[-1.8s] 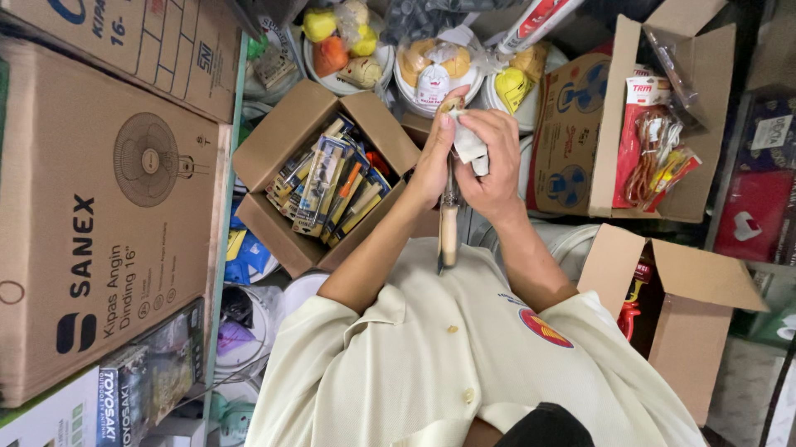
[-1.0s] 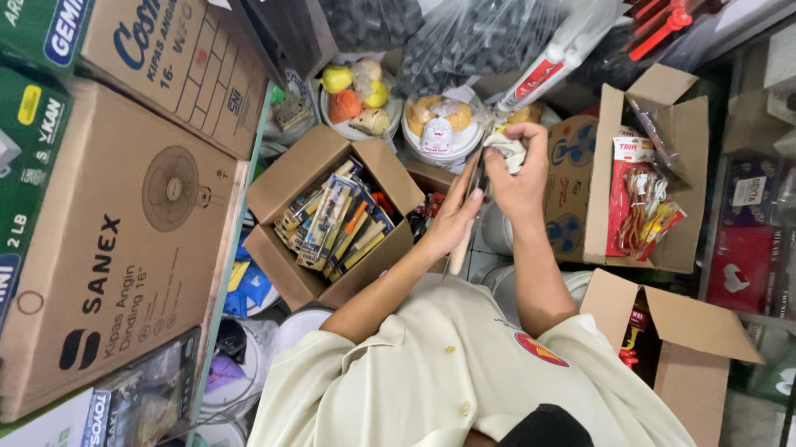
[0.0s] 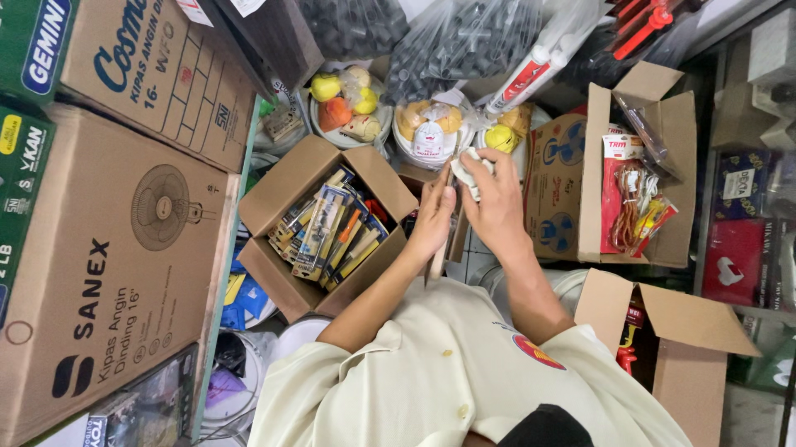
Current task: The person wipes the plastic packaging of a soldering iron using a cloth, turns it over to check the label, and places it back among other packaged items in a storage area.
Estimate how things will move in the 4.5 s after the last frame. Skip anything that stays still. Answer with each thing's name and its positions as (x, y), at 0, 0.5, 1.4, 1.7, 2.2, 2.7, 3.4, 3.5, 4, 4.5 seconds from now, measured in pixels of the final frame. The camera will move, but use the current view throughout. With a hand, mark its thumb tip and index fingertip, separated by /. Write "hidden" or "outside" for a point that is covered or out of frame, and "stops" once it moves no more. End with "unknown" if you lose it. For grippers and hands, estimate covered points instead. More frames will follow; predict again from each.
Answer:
white wiping cloth: (471, 171) (440, 207) (488, 166) (493, 181) (496, 173) (469, 206) (457, 202) (464, 205) (460, 203) (464, 195)
yellow and blue soldering iron pack: (442, 221) (420, 174) (452, 200) (451, 194) (436, 188) (425, 175) (431, 177) (429, 179) (430, 179) (426, 167)
left hand: (450, 188)/(448, 160) (413, 159)/(415, 137) (447, 186)/(467, 184) (442, 184)/(459, 180) (415, 170)/(452, 174) (393, 153)/(443, 145) (412, 159)/(447, 156) (414, 164)/(439, 157) (418, 165)/(443, 159) (400, 147)/(438, 142)
right hand: (465, 187)/(467, 159) (440, 228)/(432, 201) (485, 163)/(485, 144) (486, 177)/(485, 160) (501, 180)/(495, 164) (461, 206)/(458, 185) (454, 214)/(453, 189) (466, 214)/(464, 196) (454, 207)/(451, 187) (461, 192)/(466, 177)

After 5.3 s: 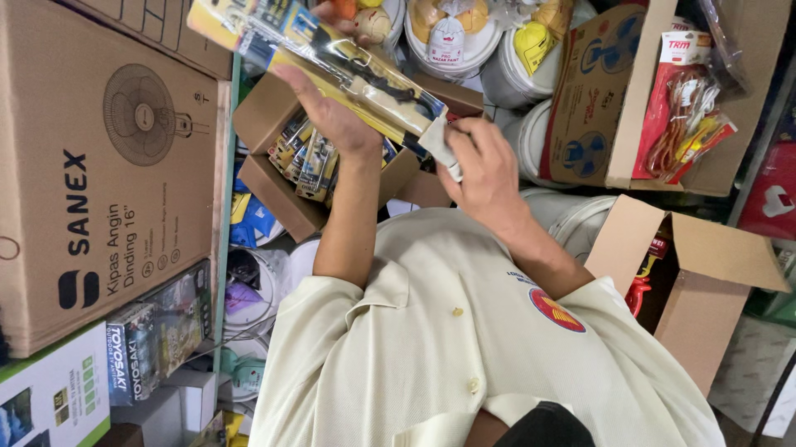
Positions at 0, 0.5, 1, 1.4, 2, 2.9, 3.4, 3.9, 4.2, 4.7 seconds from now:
white wiping cloth: (440, 145) (490, 151) (465, 162) (480, 200) (525, 160) (470, 187) (540, 161) (566, 139) (603, 178) (630, 138)
yellow and blue soldering iron pack: (326, 68) (318, 69) (393, 79) (454, 78) (443, 79) (413, 78) (562, 91) (536, 90) (546, 87) (642, 57)
left hand: (277, 73)/(320, 16) (254, 64)/(306, 10) (364, 50)/(350, 43) (458, 71)/(468, 41) (452, 99)/(431, 51) (376, 76)/(419, 66) (513, 127)/(529, 77) (535, 153)/(497, 74) (538, 155)/(520, 79) (594, 135)/(596, 51)
right hand: (441, 165)/(443, 134) (480, 152)/(480, 132) (446, 170)/(473, 131) (482, 165)/(471, 148) (511, 154)/(518, 127) (484, 193)/(465, 177) (524, 140)/(537, 100) (588, 115)/(569, 126) (651, 137)/(629, 153) (623, 115)/(685, 59)

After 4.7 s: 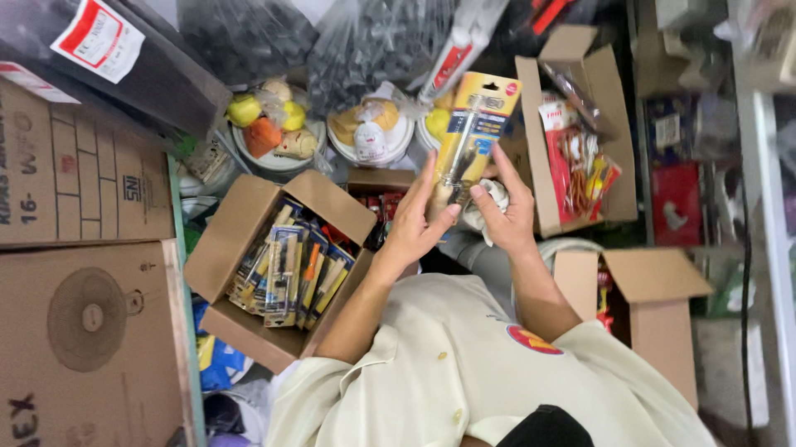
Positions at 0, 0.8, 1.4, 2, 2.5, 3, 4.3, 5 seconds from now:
white wiping cloth: (486, 201) outside outside outside outside (358, 62) (331, 264) (308, 295)
yellow and blue soldering iron pack: (469, 147) outside outside outside outside outside hidden hidden
yellow and blue soldering iron pack: (284, 274) (284, 274) (284, 274) (284, 274) (284, 274) (284, 274) (284, 274) (240, 275)
left hand: (456, 206)/(430, 151) outside outside outside outside (353, 66)/(341, 48) (337, 282)/(298, 250) (256, 288)/(214, 286)
right hand: (474, 187)/(496, 142) outside outside outside outside (367, 62)/(356, 46) (323, 237)/(323, 241) (293, 284)/(294, 282)

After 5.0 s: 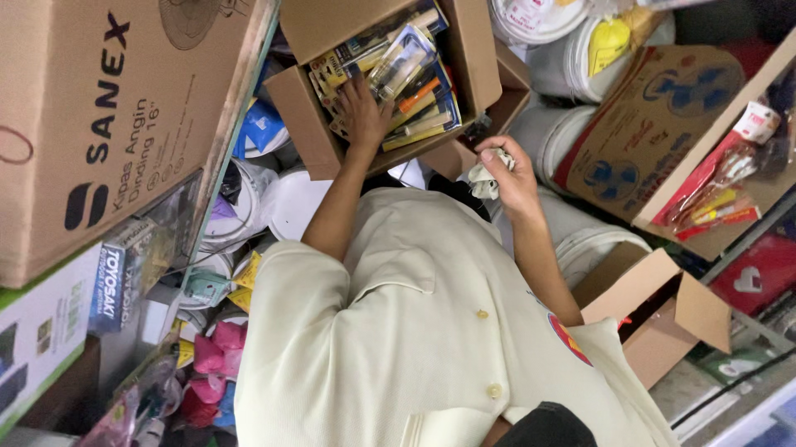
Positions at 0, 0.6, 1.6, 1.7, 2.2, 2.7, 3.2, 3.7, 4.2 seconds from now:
white wiping cloth: (489, 175) (505, 175) (530, 209) (516, 212) (719, 169) (643, 151) (668, 160) (638, 176) (630, 174)
yellow and blue soldering iron pack: (388, 77) (412, 77) (528, 83) (530, 76) (561, 141) (570, 168) (575, 174) (553, 163) (553, 170)
left hand: (393, 102)/(357, 69) (408, 110)/(380, 72) (528, 87)/(565, 12) (545, 63)/(620, 58) (571, 125)/(576, 134) (591, 164)/(605, 138) (612, 172)/(631, 118) (568, 141)/(582, 135) (569, 140)/(580, 154)
right hand: (484, 153)/(481, 150) (495, 159)/(501, 157) (572, 178)/(544, 148) (563, 178)/(537, 152) (678, 178)/(764, 184) (650, 142)/(665, 126) (649, 159)/(692, 143) (632, 177)/(651, 161) (625, 177)/(642, 162)

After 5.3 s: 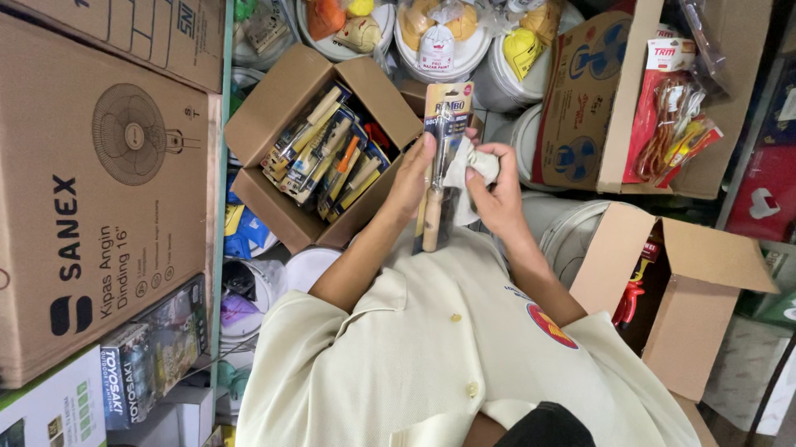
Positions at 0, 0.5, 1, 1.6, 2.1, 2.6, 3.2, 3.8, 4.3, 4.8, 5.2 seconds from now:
white wiping cloth: (471, 173) (461, 136) (444, 208) (472, 177) (527, 150) (513, 148) (503, 176) (473, 195) (466, 169) (482, 170) (481, 168)
yellow and blue soldering iron pack: (442, 168) (449, 170) (453, 156) (477, 162) (472, 154) (473, 155) (417, 120) (424, 122) (453, 154) (455, 156) (445, 153)
left hand: (428, 135)/(460, 129) (424, 133)/(465, 128) (417, 130)/(468, 131) (438, 143)/(486, 158) (458, 156)/(479, 154) (456, 149)/(482, 151) (396, 110)/(442, 99) (402, 104)/(447, 92) (441, 141)/(460, 140) (440, 140)/(465, 140) (433, 138)/(459, 138)
right hand: (469, 171)/(479, 150) (457, 156)/(459, 128) (446, 216)/(438, 193) (471, 185)/(476, 160) (509, 158)/(525, 134) (506, 152)/(521, 133) (502, 175)/(508, 152) (472, 197)/(468, 173) (462, 172)/(459, 152) (475, 174)/(477, 158) (485, 172)/(484, 154)

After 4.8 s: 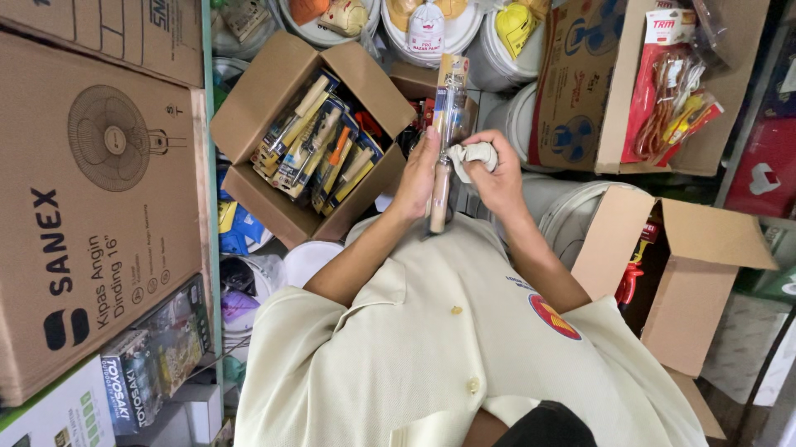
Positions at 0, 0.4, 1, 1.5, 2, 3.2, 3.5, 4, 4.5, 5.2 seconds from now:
white wiping cloth: (474, 158) (473, 156) (436, 187) (506, 148) (491, 151) (507, 151) (474, 116) (486, 189) (472, 202) (483, 80)
yellow and blue soldering iron pack: (445, 144) (435, 142) (436, 146) (375, 88) (378, 84) (406, 95) (431, 116) (354, 103) (460, 130) (449, 153)
left hand: (429, 129)/(456, 127) (421, 127)/(449, 126) (429, 131)/(445, 135) (331, 66)/(389, 59) (319, 54)/(385, 35) (373, 93)/(427, 71) (403, 99)/(454, 92) (325, 85)/(366, 70) (425, 111)/(427, 81) (415, 118)/(455, 107)
right hand: (467, 162)/(468, 146) (477, 160)/(476, 141) (438, 192)/(429, 176) (499, 153)/(509, 129) (492, 156)/(491, 133) (510, 148)/(520, 122) (476, 133)/(479, 108) (482, 198)/(479, 177) (455, 184)/(452, 141) (478, 102)/(496, 75)

